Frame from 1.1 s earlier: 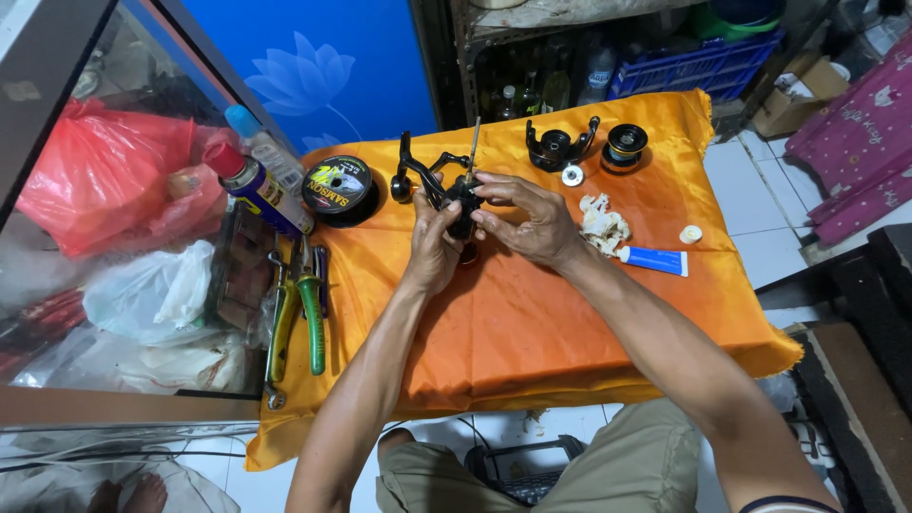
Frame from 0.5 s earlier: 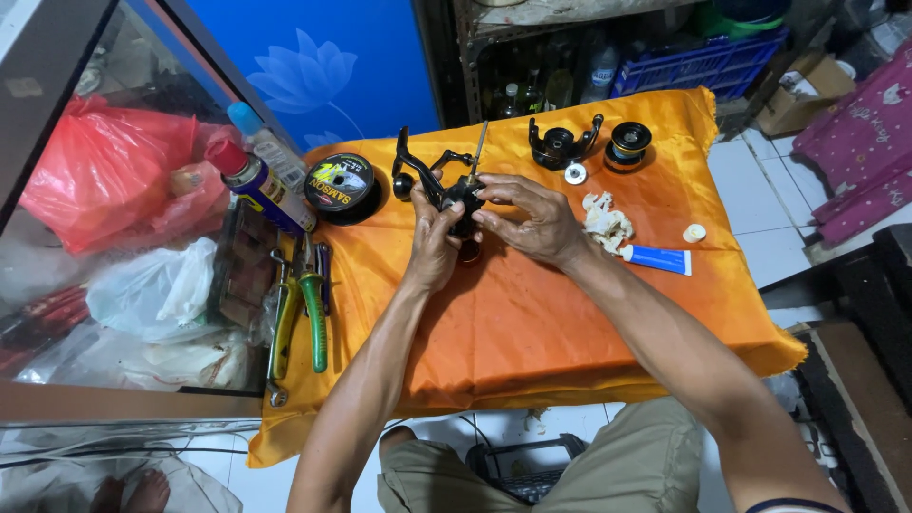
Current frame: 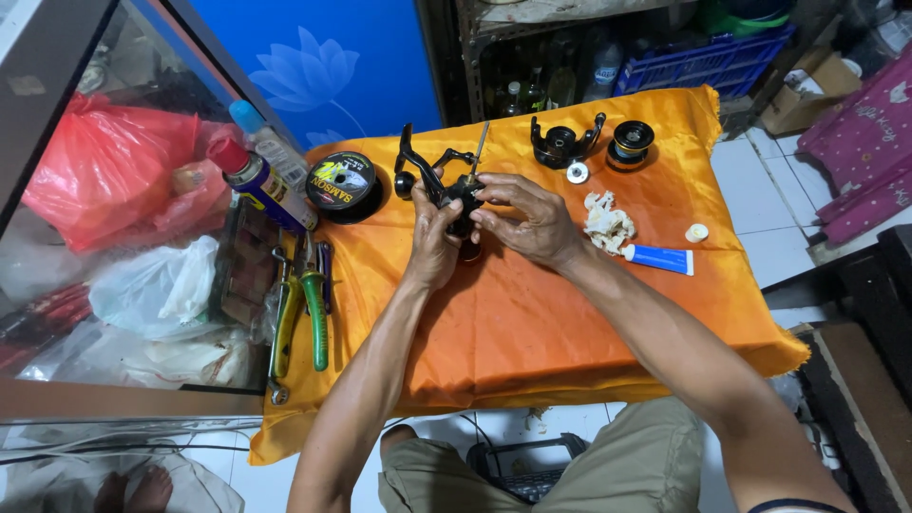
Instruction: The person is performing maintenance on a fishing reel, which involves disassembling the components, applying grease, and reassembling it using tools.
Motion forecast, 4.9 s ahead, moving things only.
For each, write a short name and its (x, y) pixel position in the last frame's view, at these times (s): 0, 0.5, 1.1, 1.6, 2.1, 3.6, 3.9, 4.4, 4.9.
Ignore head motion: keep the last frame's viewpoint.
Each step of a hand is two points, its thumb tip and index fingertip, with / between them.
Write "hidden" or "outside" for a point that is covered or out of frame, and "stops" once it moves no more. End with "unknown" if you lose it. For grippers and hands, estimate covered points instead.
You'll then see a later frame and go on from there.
black fishing reel body with metal shaft: (459, 205) (462, 206) (474, 209) stops
left hand: (456, 202)/(443, 174) (450, 206)/(447, 174) (464, 197)/(485, 177) (472, 198)/(485, 179) (499, 219)/(477, 182) (492, 217)/(476, 196) stops
right hand: (473, 211)/(474, 194) (477, 212)/(482, 187) (489, 191)/(489, 192) (492, 187)/(494, 191) (499, 183)/(501, 186) (499, 185)/(493, 180) (500, 184)/(495, 182) (498, 186)/(495, 184) (498, 196)/(495, 181)

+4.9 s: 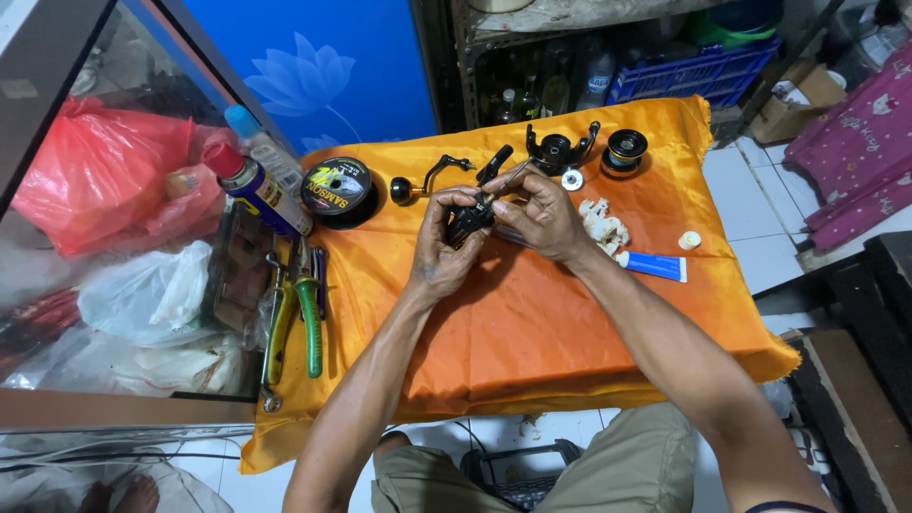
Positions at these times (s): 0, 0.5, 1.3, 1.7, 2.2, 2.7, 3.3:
left hand: (491, 227)/(472, 202) (481, 222)/(461, 193) (486, 224)/(455, 202) (488, 227)/(450, 189) (479, 224)/(458, 172) stops
right hand: (495, 203)/(492, 188) (487, 206)/(488, 182) (490, 199)/(487, 178) (488, 204)/(490, 183) (482, 213)/(493, 180) (475, 220)/(490, 190) (474, 218)/(483, 189)

